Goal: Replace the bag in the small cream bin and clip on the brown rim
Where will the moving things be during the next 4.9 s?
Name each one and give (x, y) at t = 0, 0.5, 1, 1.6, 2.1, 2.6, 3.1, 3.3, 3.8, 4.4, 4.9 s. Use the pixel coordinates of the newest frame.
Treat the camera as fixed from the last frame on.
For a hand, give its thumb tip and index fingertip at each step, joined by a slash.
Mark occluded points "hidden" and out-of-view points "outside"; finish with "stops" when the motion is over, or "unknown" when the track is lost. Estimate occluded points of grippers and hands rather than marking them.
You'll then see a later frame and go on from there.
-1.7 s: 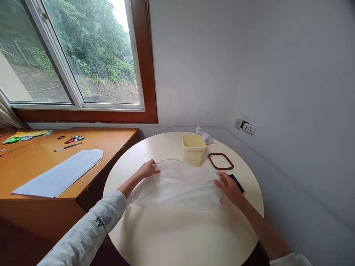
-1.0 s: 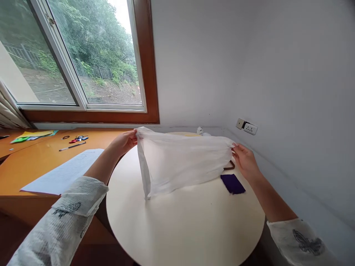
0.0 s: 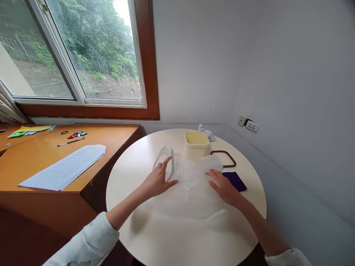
empty white plastic bag: (184, 188) (179, 186) (184, 186) (182, 183) (187, 192) (179, 184) (177, 182) (178, 179) (180, 182) (179, 187) (180, 186)
left hand: (173, 177)/(169, 157) (142, 166)/(143, 163) (165, 215)/(173, 189) (131, 183)/(141, 181) (140, 199)/(150, 191) (133, 171)/(133, 172) (142, 162)/(139, 161) (140, 155)/(142, 158) (153, 181)/(153, 170) (143, 175)/(137, 160) (178, 186)/(177, 168)
right hand: (211, 181)/(207, 175) (205, 193)/(204, 181) (208, 191)/(207, 180) (219, 188)/(213, 183) (232, 201)/(221, 194) (226, 191)/(227, 198) (226, 190)/(226, 194) (225, 191)/(221, 183) (218, 190)/(214, 187) (218, 177)/(224, 184) (217, 182)/(218, 180)

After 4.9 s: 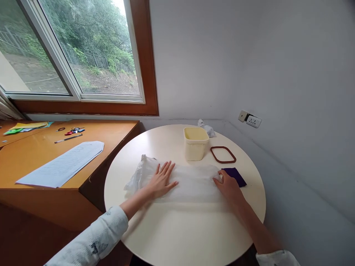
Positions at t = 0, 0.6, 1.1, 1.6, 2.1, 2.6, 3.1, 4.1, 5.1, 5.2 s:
empty white plastic bag: (179, 183) (178, 184) (179, 187) (179, 185) (175, 180) (162, 179) (139, 168) (139, 160) stops
small cream bin: (196, 143) (196, 143) (196, 143) (196, 143) (196, 143) (196, 143) (196, 143) (196, 143) (186, 144) (185, 144)
left hand: (177, 183)/(176, 164) (178, 184)/(177, 169) (174, 181)/(176, 168) (179, 198)/(176, 183) (166, 189)/(177, 183) (157, 189)/(162, 188) (142, 173)/(144, 166) (151, 153)/(148, 151) (182, 161)/(179, 148) (182, 161)/(179, 148)
right hand: (216, 178)/(217, 176) (186, 177)/(186, 164) (191, 189)/(189, 174) (196, 188)/(190, 187) (205, 177)/(196, 175) (206, 175)/(200, 176) (207, 176)/(200, 176) (208, 176)/(202, 176) unknown

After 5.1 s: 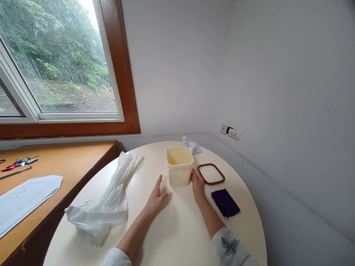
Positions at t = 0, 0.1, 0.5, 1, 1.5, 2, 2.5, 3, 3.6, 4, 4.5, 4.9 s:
small cream bin: (171, 168) (169, 168) (164, 168) (162, 164) (150, 203) stops
white plastic bag with contents: (192, 146) (192, 146) (192, 146) (189, 147) (189, 152) (192, 151) (198, 165) (197, 207) (196, 246) (195, 237) (197, 239) (196, 244)
left hand: (167, 192)/(162, 175) (166, 193)/(162, 175) (160, 185)/(154, 174) (159, 184)/(152, 174) (159, 184)/(146, 173) (159, 176)/(153, 162) (154, 186)/(154, 187) (145, 215)/(152, 203) (183, 227)/(190, 214) (186, 219)/(190, 215) (190, 227)/(191, 228) (190, 227)/(189, 229)

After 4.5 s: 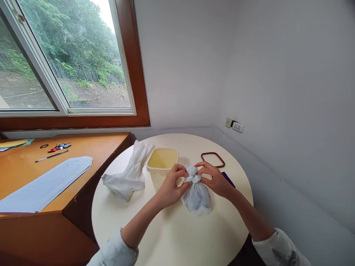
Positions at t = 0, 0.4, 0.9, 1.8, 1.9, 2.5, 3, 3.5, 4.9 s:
white plastic bag with contents: (196, 193) (195, 195) (203, 199) (204, 192) (204, 191) (205, 191) (206, 189) (206, 184) (199, 191)
left hand: (191, 182)/(191, 183) (191, 181)/(190, 182) (195, 184)/(194, 186) (199, 174)/(195, 179) (199, 174)/(195, 179) (197, 173)/(196, 178) (200, 179)/(197, 180) (200, 183)/(196, 182) (196, 179)/(201, 171)
right hand: (198, 178)/(197, 180) (199, 181)/(197, 180) (200, 181)/(197, 182) (205, 185)/(203, 189) (209, 183)/(209, 187) (220, 174)/(218, 176) (209, 176)/(204, 176) (213, 171)/(208, 170) (238, 152)/(240, 149)

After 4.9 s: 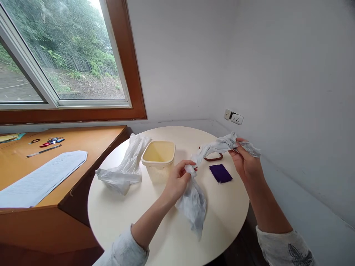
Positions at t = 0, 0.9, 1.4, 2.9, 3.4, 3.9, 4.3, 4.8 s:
small cream bin: (159, 162) (159, 162) (159, 162) (159, 162) (152, 175) (155, 170) (164, 173) (164, 173)
white plastic bag with contents: (194, 185) (187, 174) (201, 161) (195, 153) (180, 112) (164, 121) (155, 127) (160, 146)
left hand: (192, 172)/(197, 164) (184, 159)/(191, 152) (183, 150)/(190, 145) (195, 143)/(192, 150) (173, 84)/(170, 85) unknown
right hand: (236, 144)/(238, 141) (223, 144)/(215, 141) (254, 110)/(248, 109) (245, 103)/(217, 109) (186, 136)/(190, 141) (166, 132)/(170, 136) (170, 136)/(171, 137) (167, 142)/(166, 133)

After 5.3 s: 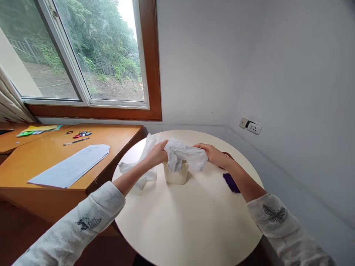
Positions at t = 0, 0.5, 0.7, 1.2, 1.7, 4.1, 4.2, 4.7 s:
white plastic bag with contents: (182, 155) (188, 157) (191, 147) (193, 140) (197, 138) (190, 183) (190, 177) (183, 173)
left hand: (171, 154)/(174, 151) (179, 159)/(181, 159) (176, 151)/(177, 152) (164, 136)/(163, 137) (188, 136)/(185, 139) unknown
right hand: (198, 161)/(190, 150) (202, 156)/(197, 153) (211, 133)/(209, 132) (223, 110)/(228, 114) (213, 105)/(205, 112) (240, 184)/(243, 191) (231, 174)/(229, 178) (213, 187)/(223, 160)

